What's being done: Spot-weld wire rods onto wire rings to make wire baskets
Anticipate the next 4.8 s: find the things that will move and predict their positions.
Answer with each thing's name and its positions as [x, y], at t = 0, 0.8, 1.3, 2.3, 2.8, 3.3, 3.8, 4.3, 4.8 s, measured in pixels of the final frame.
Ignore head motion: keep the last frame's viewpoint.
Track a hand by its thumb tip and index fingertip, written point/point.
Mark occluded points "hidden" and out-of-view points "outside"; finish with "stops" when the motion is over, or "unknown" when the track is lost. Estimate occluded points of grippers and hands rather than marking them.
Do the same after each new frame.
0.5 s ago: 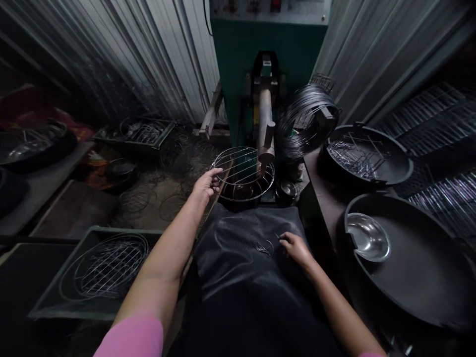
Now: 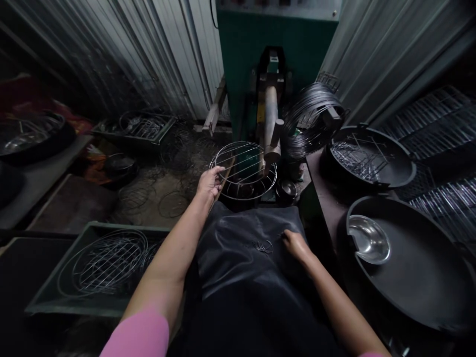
round wire basket: [243, 171] [247, 176] [249, 172] [251, 170] stops
left hand: [224, 168]/[217, 173] [228, 170]/[223, 173] [227, 167]/[222, 168] [234, 167]/[225, 169] [237, 165]/[230, 169] stops
right hand: [286, 240]/[281, 239] [280, 231]/[281, 230] unknown

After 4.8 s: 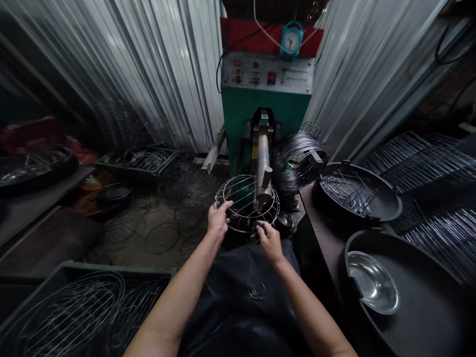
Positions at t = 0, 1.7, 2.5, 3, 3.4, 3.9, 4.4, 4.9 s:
round wire basket: [247, 203] [254, 208] [255, 217] [256, 217] [253, 220] [253, 226] [255, 230] [255, 226]
left hand: [233, 200]/[224, 203] [255, 192]/[247, 187] [251, 225]/[242, 211] [249, 226]/[242, 209] [242, 231]/[234, 214] [251, 235]/[243, 218] [253, 239]/[246, 220] [253, 234]/[247, 221]
right hand: [256, 225]/[252, 224] [295, 248]/[292, 242] [278, 219]/[276, 217] [278, 230]/[279, 229] [273, 236]/[274, 235] [270, 239]/[269, 240] [270, 246]/[270, 247] [268, 229]/[267, 231]

